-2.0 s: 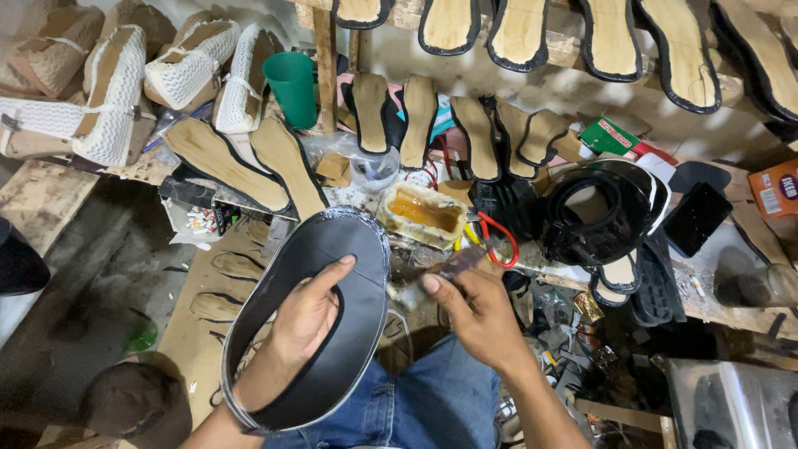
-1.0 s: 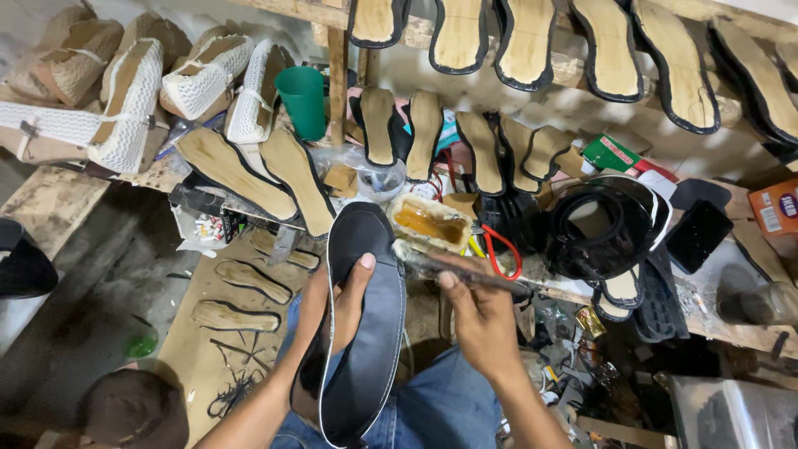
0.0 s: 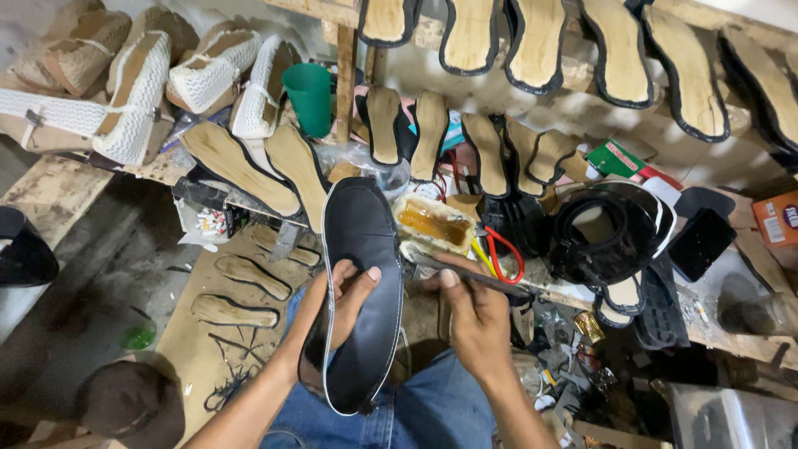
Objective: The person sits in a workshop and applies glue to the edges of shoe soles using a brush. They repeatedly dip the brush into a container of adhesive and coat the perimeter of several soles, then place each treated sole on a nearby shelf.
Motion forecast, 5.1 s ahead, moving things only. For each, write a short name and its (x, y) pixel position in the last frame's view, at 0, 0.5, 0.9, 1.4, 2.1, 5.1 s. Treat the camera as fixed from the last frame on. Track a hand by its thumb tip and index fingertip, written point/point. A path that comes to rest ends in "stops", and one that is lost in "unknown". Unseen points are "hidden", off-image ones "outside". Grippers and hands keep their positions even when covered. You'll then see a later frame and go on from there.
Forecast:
glue brush with dark handle: (461, 272) (434, 309) (436, 360) (432, 305) (401, 258) hidden
black shoe upper: (359, 294) (345, 275) (345, 281) (334, 277) (294, 226) (78, 188)
left hand: (375, 273)/(353, 290) (355, 252)/(338, 264) (340, 255)/(345, 252) (361, 259)/(351, 272) (299, 285)/(312, 262) (125, 316)/(85, 333)
right hand: (445, 275)/(438, 268) (424, 325)/(425, 315) (413, 378)/(403, 357) (428, 313)/(419, 304) (334, 301)/(427, 220) (458, 278)/(507, 250)

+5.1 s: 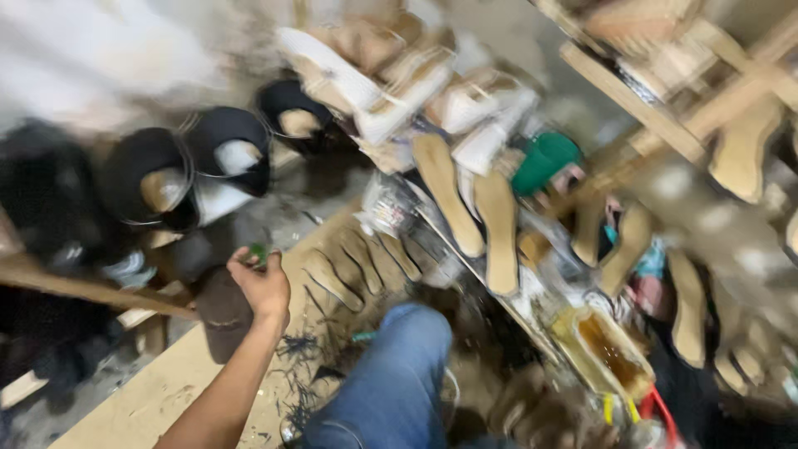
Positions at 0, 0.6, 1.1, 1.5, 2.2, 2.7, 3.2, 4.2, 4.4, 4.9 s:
glue brush with dark handle: hidden outside outside outside outside (662, 356) (602, 438) (612, 441) (616, 437) outside
black shoe upper with white trim: hidden outside outside outside (500, 423) (481, 414) (507, 369) (516, 384) (532, 395) (519, 429)
left hand: (281, 245)/(249, 241) (501, 351)/(499, 330) outside/(677, 412) (707, 442)/(683, 407) (519, 398)/(530, 373) (491, 369)/(498, 338) (508, 378)/(526, 330) (495, 365)/(506, 311) (493, 376)/(517, 329) (489, 358)/(501, 333)
right hand: (593, 410)/(675, 424) outside outside outside outside/(676, 445) (637, 357)/(647, 363) (589, 440)/(601, 408) (596, 427)/(611, 413) (604, 431)/(619, 410) outside/(558, 417)

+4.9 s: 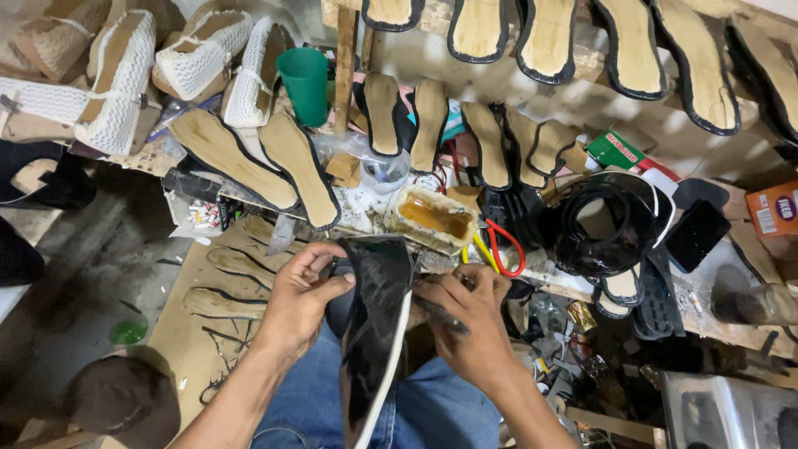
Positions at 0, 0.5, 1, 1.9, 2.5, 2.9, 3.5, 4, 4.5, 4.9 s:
glue brush with dark handle: (439, 312) (454, 205) (472, 256) (444, 276) (419, 267) (458, 200) (487, 242) (483, 286) (490, 255) (485, 261)
black shoe upper with white trim: (372, 327) (326, 337) (369, 328) (353, 317) (341, 288) (326, 305) (356, 300) (310, 256) (299, 273) (288, 305)
left hand: (349, 284)/(345, 256) (353, 280)/(343, 238) (373, 287)/(371, 250) (369, 277)/(357, 259) (352, 258)/(343, 252) (354, 294)/(351, 272) (379, 284)/(392, 272) (352, 241)/(359, 223) (370, 269)/(372, 289) (363, 274)/(365, 300)
right hand: (433, 319)/(416, 294) (443, 221)/(451, 209) (454, 264)/(444, 251) (432, 283)/(420, 260) (390, 296)/(439, 213) (445, 216)/(447, 214) (471, 251)/(458, 243) (472, 296)/(458, 288) (480, 261)/(479, 239) (463, 265)/(458, 259)

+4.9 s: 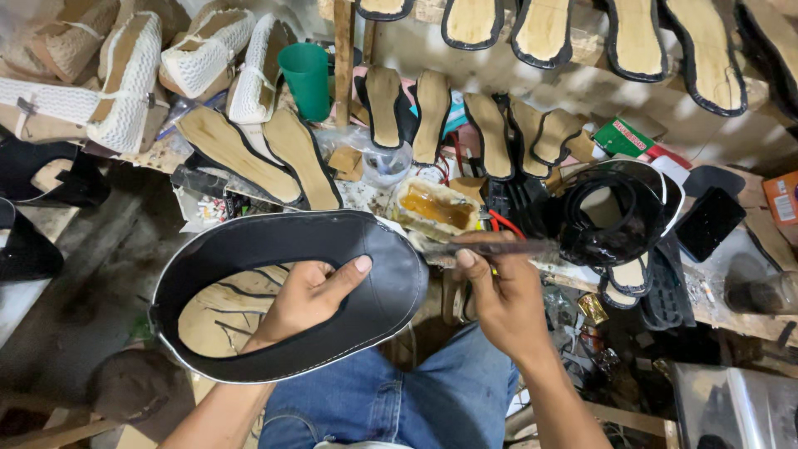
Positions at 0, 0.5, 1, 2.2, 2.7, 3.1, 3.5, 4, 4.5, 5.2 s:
glue brush with dark handle: (486, 248) (468, 211) (480, 222) (498, 198) (481, 263) (462, 280) (481, 266) (444, 305) (447, 295) (418, 230)
black shoe upper with white trim: (293, 294) (304, 278) (330, 317) (326, 297) (343, 285) (335, 261) (359, 278) (343, 257) (357, 276) (314, 230)
left hand: (366, 263)/(368, 289) (363, 273)/(369, 282) (354, 272)/(364, 282) (358, 270)/(346, 286) (368, 252)/(359, 269) (356, 234)/(351, 253) (376, 246)/(359, 252) (360, 232)/(350, 253) (370, 254)/(375, 244) (321, 243)/(320, 228)
right hand: (464, 253)/(459, 247) (453, 214)/(461, 212) (462, 231)/(452, 224) (476, 220)/(488, 227) (458, 262)/(450, 262) (451, 282)/(440, 275) (463, 276)/(459, 255) (427, 312)/(427, 297) (431, 309)/(434, 303) (362, 327)/(449, 231)

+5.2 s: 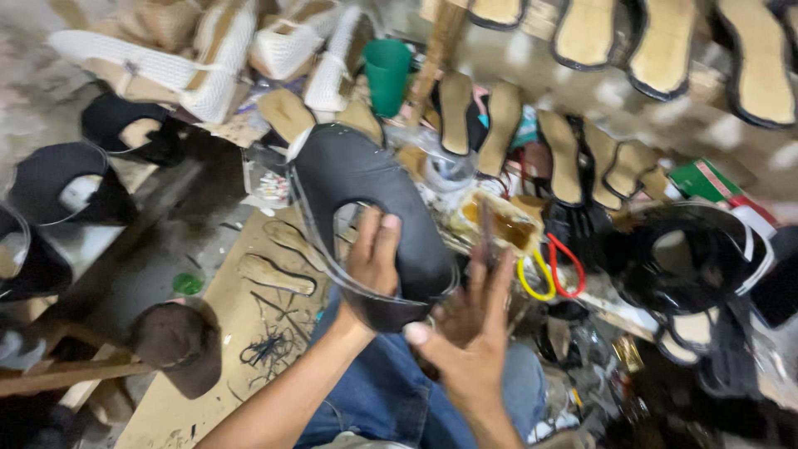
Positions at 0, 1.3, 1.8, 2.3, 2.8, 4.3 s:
glue brush with dark handle: (485, 243) hidden hidden (727, 270) (756, 304) (561, 222)
black shoe upper with white trim: (372, 224) outside (18, 267) (18, 267) hidden hidden
black shoe upper with white trim: hidden hidden hidden (686, 256) (686, 256) (359, 333)
left hand: (380, 239)/(379, 223) outside outside (99, 184)/(84, 162) (555, 295)/(568, 261) (382, 299)/(374, 266)

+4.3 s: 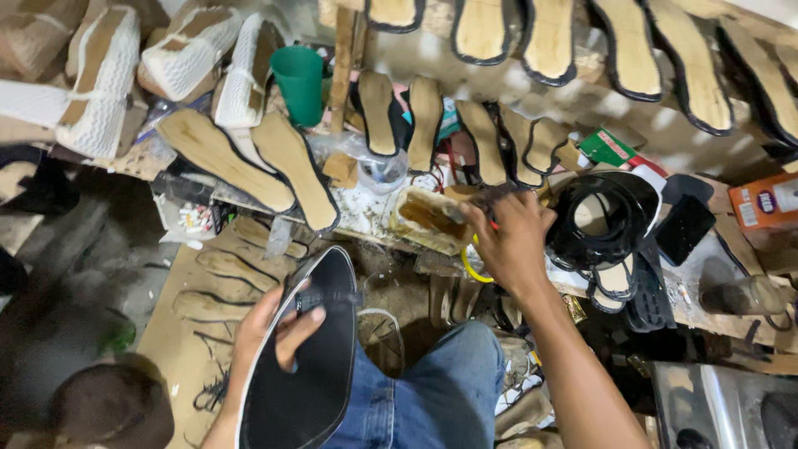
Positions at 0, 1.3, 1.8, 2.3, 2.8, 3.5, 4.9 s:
glue brush with dark handle: (484, 207) (498, 264) (473, 263) (462, 270) (480, 264) (492, 196) (454, 261)
black shoe upper with white trim: (303, 355) (407, 293) (365, 322) (358, 330) (357, 331) (353, 315) (370, 292)
left hand: (324, 314)/(311, 282) (372, 255)/(375, 213) (379, 233)/(379, 201) (382, 251)/(365, 220) (378, 261)/(371, 243) (370, 275)/(357, 234) (386, 263)/(371, 270)
right hand: (466, 215)/(474, 209) (467, 277)/(464, 264) (456, 277)/(461, 264) (435, 279)/(457, 234) (461, 267)/(458, 250) (470, 220)/(484, 227) (432, 278)/(445, 235)

